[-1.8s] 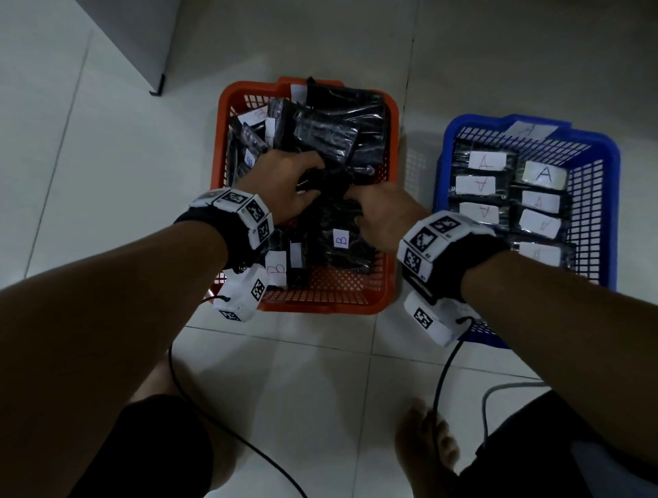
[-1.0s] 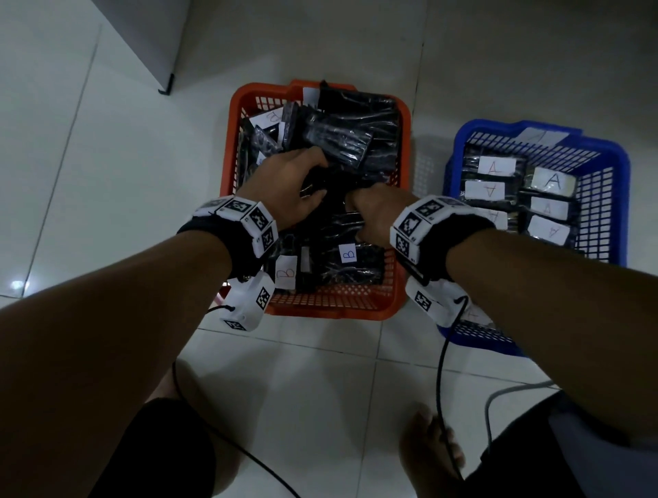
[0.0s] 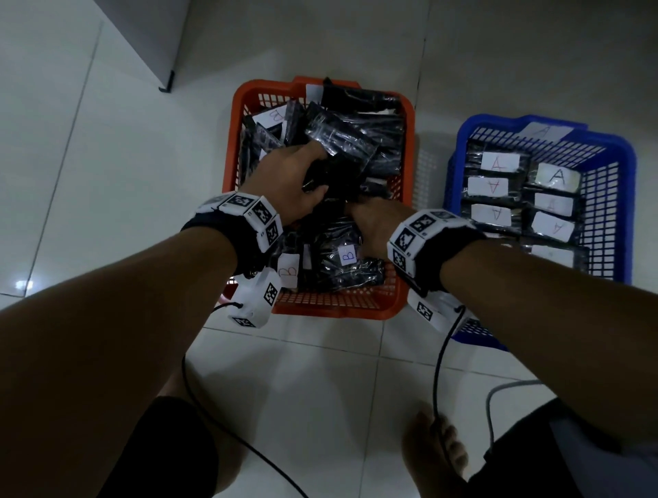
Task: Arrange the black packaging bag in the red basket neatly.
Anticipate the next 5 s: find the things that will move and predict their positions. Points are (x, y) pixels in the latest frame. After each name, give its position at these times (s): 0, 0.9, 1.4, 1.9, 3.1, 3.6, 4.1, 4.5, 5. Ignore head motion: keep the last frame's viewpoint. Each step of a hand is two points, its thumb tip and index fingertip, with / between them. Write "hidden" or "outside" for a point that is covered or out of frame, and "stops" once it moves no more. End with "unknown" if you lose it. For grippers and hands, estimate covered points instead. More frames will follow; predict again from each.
crinkled black bag with small blue B label: (347, 257) (347, 265) (367, 280) (367, 280) hidden hidden hidden hidden hidden
black packet with red B label: (331, 176) (335, 183) (349, 234) (351, 249) (351, 260) (360, 262) (376, 260) (371, 265) (371, 265)
black packet with red B label: hidden hidden (393, 221) (374, 220) (383, 226) (403, 208) (418, 211) (355, 246) (341, 268)
left hand: (324, 190)/(321, 162) (326, 195)/(327, 170) (350, 270)/(349, 226) (324, 244)/(333, 235) (327, 246)/(334, 226) (363, 258)/(355, 220) (367, 242)/(362, 229) (308, 254)/(317, 244) (308, 243)/(318, 231)
right hand: (362, 253)/(352, 227) (350, 249)/(356, 238) (382, 214)/(373, 205) (373, 234)/(356, 222) (373, 208)/(360, 191) (378, 186)/(375, 177) (392, 188)/(387, 165) (349, 219)/(340, 199) (347, 241)/(340, 230)

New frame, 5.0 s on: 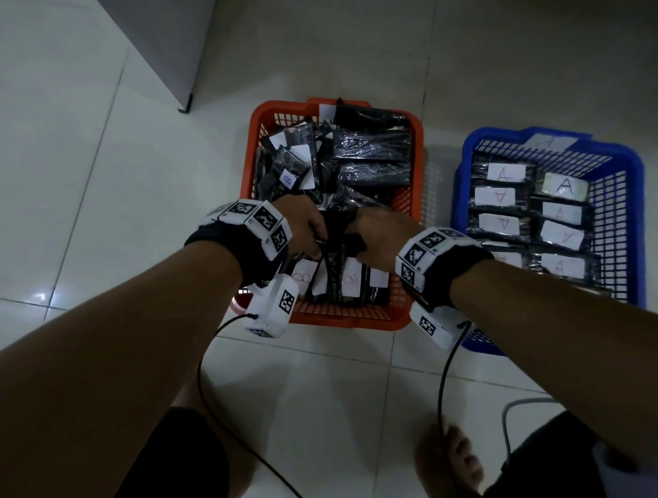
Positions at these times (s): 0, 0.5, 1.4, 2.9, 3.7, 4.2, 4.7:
black packet with red B label: hidden (319, 252) (332, 257) (296, 268) (316, 262) stops
shiny black packet: (356, 200) (356, 200) (356, 200) (356, 200) (290, 176) (320, 172) (312, 193)
black packet with blue B label: hidden hidden hidden (259, 189) (250, 184) (289, 196) (250, 162)
left hand: (319, 252)/(329, 241) (308, 239)/(318, 224) (305, 256)/(310, 242) (272, 200)/(258, 176) (249, 160)/(247, 178) (284, 190)/(265, 183) (236, 143)/(227, 157)
right hand: (357, 250)/(349, 240) (316, 258)/(324, 243) (333, 244)/(334, 231) (291, 243)/(301, 227) (306, 186)/(309, 188) (342, 174)/(348, 175) (308, 212)/(309, 210)

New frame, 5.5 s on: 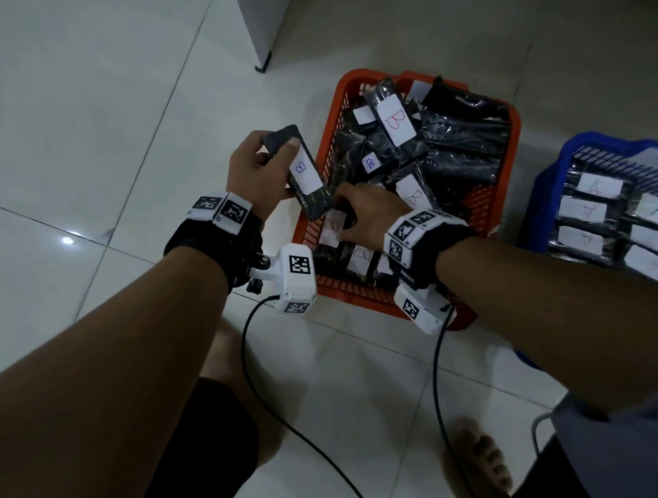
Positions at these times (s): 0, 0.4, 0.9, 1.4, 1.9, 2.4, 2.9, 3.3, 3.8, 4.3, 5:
shiny black packet: (413, 192) (415, 199) (418, 209) (449, 268) stops
black packet with blue B label: (302, 170) (322, 181) (370, 240) (402, 253) (413, 263) stops
black packet with red B label: (395, 118) (395, 118) (395, 118) (395, 118) (395, 118) (405, 122) (415, 109) (346, 181) (358, 227) (350, 241) (329, 223)
black packet with red B label: hidden hidden hidden hidden (467, 139) (448, 133) (467, 122) (408, 192) (384, 226) (387, 231) (350, 240)
left hand: (295, 141)/(290, 147) (322, 152)/(315, 152) (374, 217)/(379, 204) (397, 235)/(406, 223) (413, 241)/(420, 221) (401, 147)/(414, 105) (423, 125)/(407, 103) (373, 157)/(372, 135) (373, 204)/(369, 194) (360, 218)/(372, 202) (331, 159)/(317, 136)
right hand: (337, 235)/(338, 202) (364, 208)/(356, 194) (405, 214)/(398, 192) (446, 245)/(431, 232) (438, 262)/(435, 239) (464, 158)/(465, 131) (480, 132)/(481, 106) (402, 198)/(408, 156) (390, 208)/(386, 178) (406, 210)/(393, 182) (372, 234)/(380, 223)

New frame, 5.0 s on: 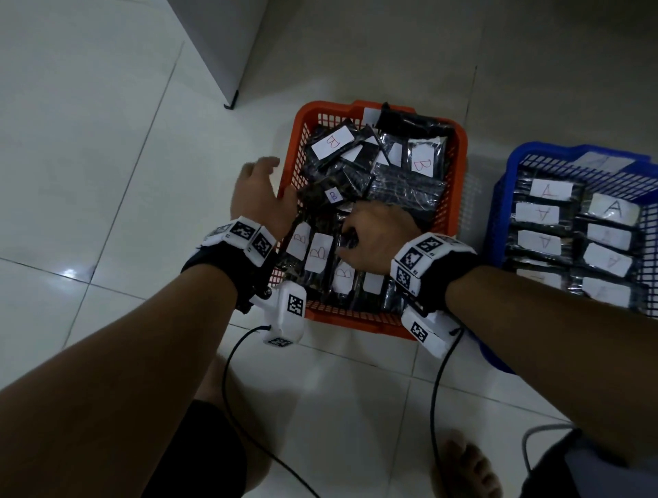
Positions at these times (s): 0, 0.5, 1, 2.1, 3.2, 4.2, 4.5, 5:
wide shiny black bag: (405, 188) (405, 188) (405, 188) (404, 173) (381, 272) stops
black bag with small blue B label: (334, 193) (334, 193) (334, 193) (352, 161) (336, 240) stops
left hand: (293, 182)/(279, 162) (289, 208)/(289, 211) (287, 198)/(283, 183) (345, 177)/(338, 163) (353, 187)/(360, 161) (369, 231)/(347, 204) (369, 213)/(347, 216) (354, 204)/(361, 168)
right hand: (339, 249)/(347, 238) (296, 253)/(306, 229) (299, 234)/(302, 209) (387, 216)/(383, 201) (397, 193)/(398, 160) (385, 219)/(381, 227) (411, 169)/(421, 139) (422, 149)/(427, 135)

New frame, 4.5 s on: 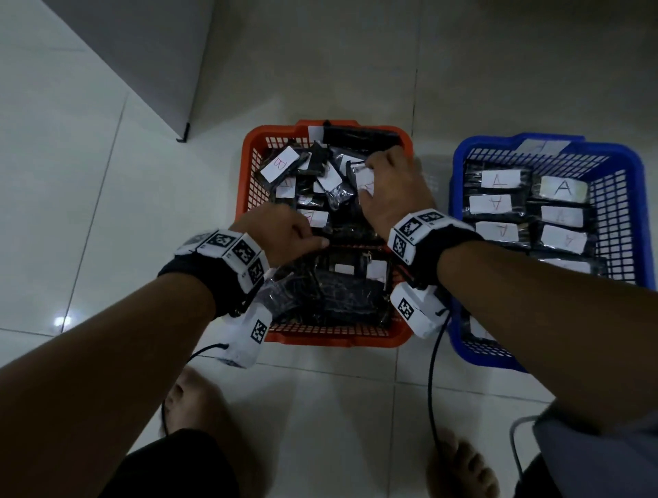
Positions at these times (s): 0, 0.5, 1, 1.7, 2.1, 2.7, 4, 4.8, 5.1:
black packet with red B label: (364, 181) (375, 184) (359, 267) (363, 273) stops
black packet with red B label: (279, 164) (279, 164) (279, 164) (279, 164) (279, 164) (279, 164) (298, 166) (323, 193) (321, 226)
black packet with blue B label: (350, 231) (350, 231) (338, 230) (324, 228) (324, 231) (330, 220) (348, 233) (348, 233) hidden
black packet with red B label: hidden hidden hidden (337, 175) (337, 175) (337, 175) (345, 178) (366, 211) (359, 232)
left hand: (329, 243)/(311, 248) (318, 231)/(320, 195) (324, 211)/(334, 198) (318, 230)/(306, 245) (261, 213)/(226, 192) (253, 219)/(246, 221) (300, 183)/(291, 147) (336, 209)/(322, 177) (324, 241)/(326, 206)
right hand: (365, 193)/(371, 162) (372, 174)/(375, 159) (359, 242)/(357, 238) (347, 226)/(341, 215) (349, 242)/(346, 221) (351, 239)/(350, 210) (351, 185)/(356, 165) (376, 212)/(376, 202) (374, 222)/(380, 217)

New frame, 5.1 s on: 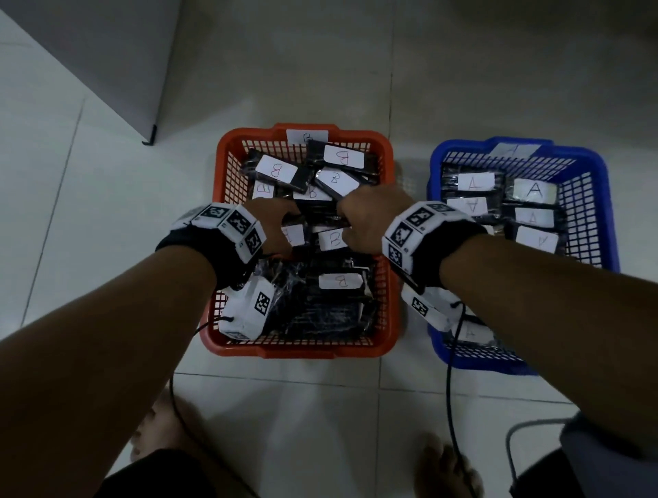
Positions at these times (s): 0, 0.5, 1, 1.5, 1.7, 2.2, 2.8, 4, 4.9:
black packet with red B label: (293, 234) (276, 216) (257, 217) (289, 196) (328, 195) (338, 256) (342, 254) (342, 254) hidden
black packet with red B label: (276, 169) (276, 169) (276, 169) (276, 169) (280, 172) (280, 178) (290, 258) (278, 241) (278, 241)
black packet with blue B label: (337, 182) (337, 182) (337, 182) (337, 182) (337, 182) (337, 182) (323, 183) (325, 182) (341, 259)
left hand: (296, 250)/(298, 212) (285, 217)/(278, 195) (260, 210)/(255, 189) (275, 183)/(274, 174) (280, 182)/(285, 163) (275, 196)/(276, 159) (308, 243)/(294, 244) (293, 202)/(294, 181) (279, 218)/(279, 211)
right hand: (347, 229)/(354, 223) (334, 243)/(337, 228) (330, 243)/(323, 216) (291, 204)/(297, 195) (329, 196)/(333, 190) (337, 252)/(331, 240) (334, 178)/(332, 155) (329, 198)/(333, 166) (332, 245)/(331, 245)

